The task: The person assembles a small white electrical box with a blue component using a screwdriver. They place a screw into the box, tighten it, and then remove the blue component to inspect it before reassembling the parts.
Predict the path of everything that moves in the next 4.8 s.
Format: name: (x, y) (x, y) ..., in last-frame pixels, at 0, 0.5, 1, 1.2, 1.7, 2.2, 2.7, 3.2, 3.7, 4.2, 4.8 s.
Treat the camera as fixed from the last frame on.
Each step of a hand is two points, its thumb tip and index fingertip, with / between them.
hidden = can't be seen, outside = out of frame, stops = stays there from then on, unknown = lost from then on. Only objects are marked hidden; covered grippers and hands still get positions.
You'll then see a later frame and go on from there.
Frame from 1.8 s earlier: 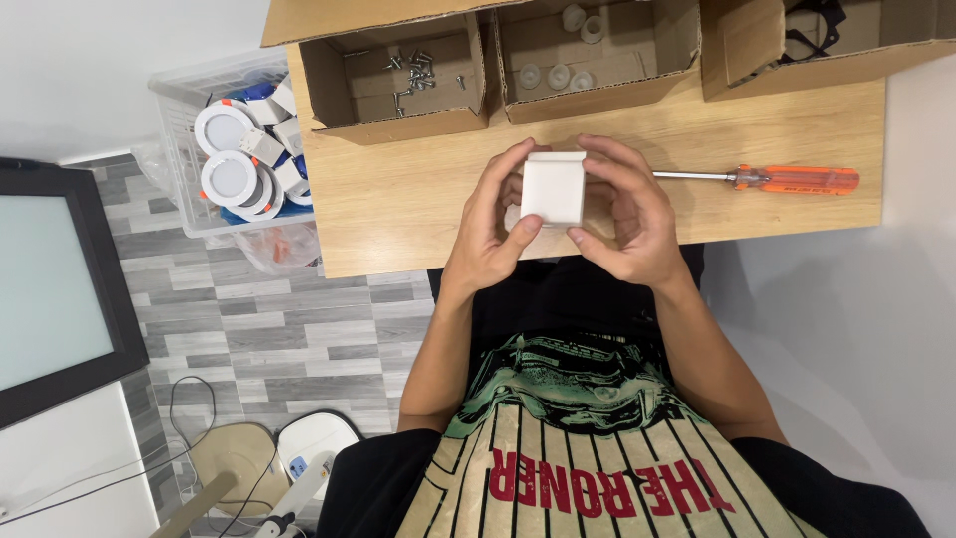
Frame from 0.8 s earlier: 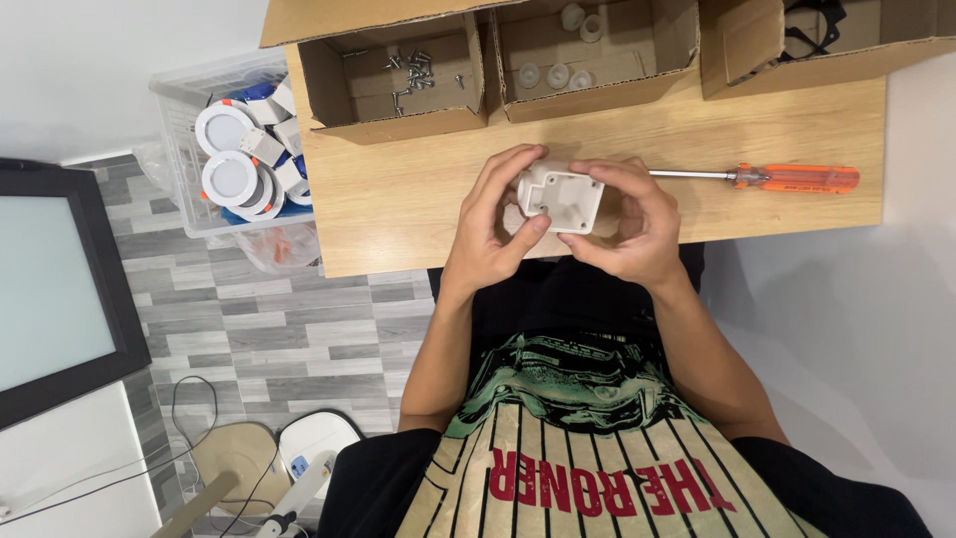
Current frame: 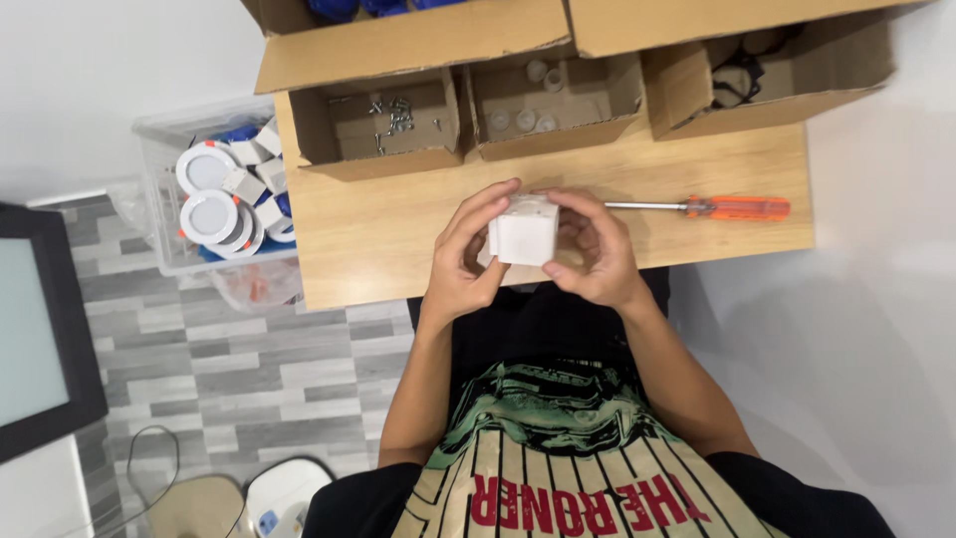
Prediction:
white hollow plastic box: (524, 232) (666, 91) hidden hidden hidden hidden hidden hidden hidden hidden hidden
white electrical box with blue component: hidden hidden hidden hidden (284, 230) (284, 230) (275, 224) (266, 218) (160, 284) (443, 260) (484, 262)
small white round plastic cap: hidden hidden hidden hidden hidden hidden hidden hidden (241, 256) (477, 252) (503, 255)
left hand: (518, 242)/(510, 195) (526, 253)/(511, 197) (530, 264)/(524, 220) (523, 268)/(519, 230) (409, 271)/(400, 249) (265, 203)/(243, 198) (339, 195)/(312, 197) (313, 213)/(279, 211) (213, 275)/(175, 251) (446, 266)/(438, 229) (509, 263)/(515, 234)
right hand: (540, 267)/(552, 193) (664, 145)/(730, 87) unknown

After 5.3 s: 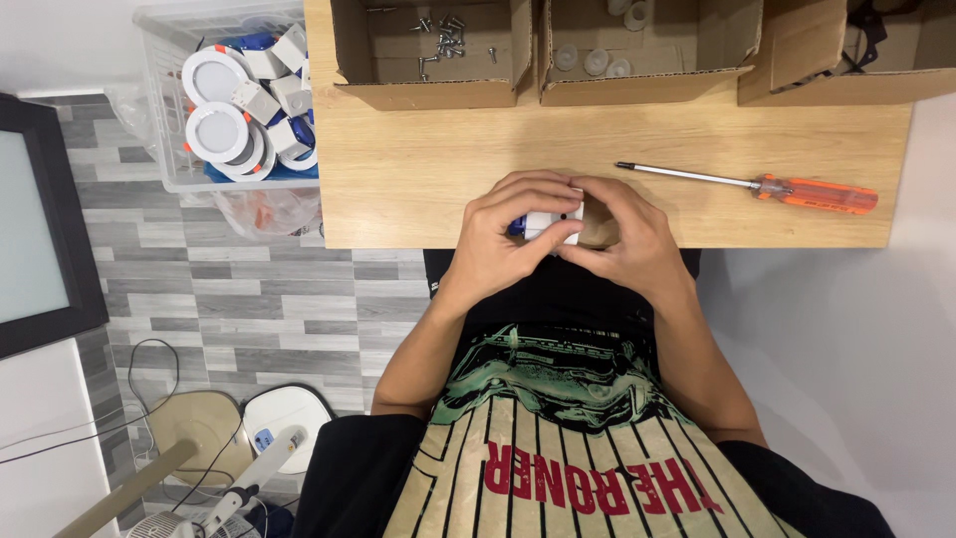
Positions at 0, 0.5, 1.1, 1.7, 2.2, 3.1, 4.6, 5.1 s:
white electrical box with blue component: (547, 223) (551, 220) (548, 216) (552, 211) (554, 210) (556, 214) (558, 200) (551, 193)
small white round plastic cap: (563, 215) (563, 217) (564, 215) (568, 212) (566, 211) (583, 110) hidden hidden
left hand: (583, 224)/(580, 205) (594, 245)/(578, 185) (572, 230)/(558, 203) (574, 227)/(536, 229) (572, 224)/(567, 208) (591, 123)/(565, 141) (541, 230)/(577, 191) (562, 226)/(550, 166)
right hand: (549, 238)/(574, 182) (556, 236)/(576, 181) (551, 236)/(575, 180) (550, 232)/(574, 177) (550, 228)/(574, 177) (549, 246)/(576, 184) (771, 210)/(824, 171) (795, 214)/(849, 209)

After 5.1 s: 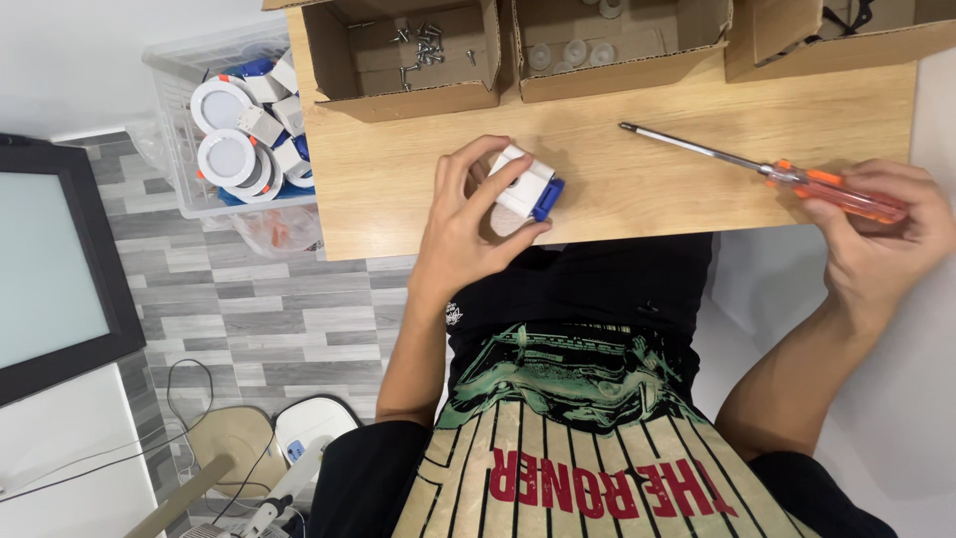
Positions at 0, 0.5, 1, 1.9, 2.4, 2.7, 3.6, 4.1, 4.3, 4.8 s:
orange-handled screwdriver: (772, 170) (737, 223) (726, 222) (716, 225) (712, 228) stops
left hand: (549, 221)/(529, 161) (575, 218)/(544, 169) stops
right hand: (799, 189)/(856, 179) (813, 231)/(838, 215) (801, 229)/(825, 215) (758, 249)/(782, 222) (760, 243)/(776, 226) (775, 217)/(757, 209) (753, 248)/(768, 226) (764, 231)/(763, 223) (752, 249)/(771, 231) (755, 242)/(765, 224)

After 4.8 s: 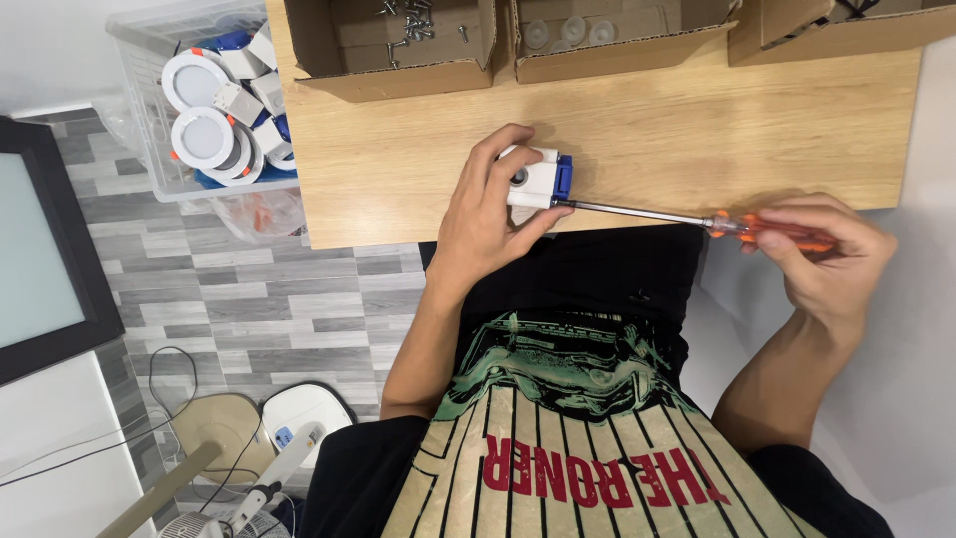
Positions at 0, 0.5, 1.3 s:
right hand: (754, 230)/(764, 213) (768, 214)/(761, 213) (758, 230)/(766, 219)

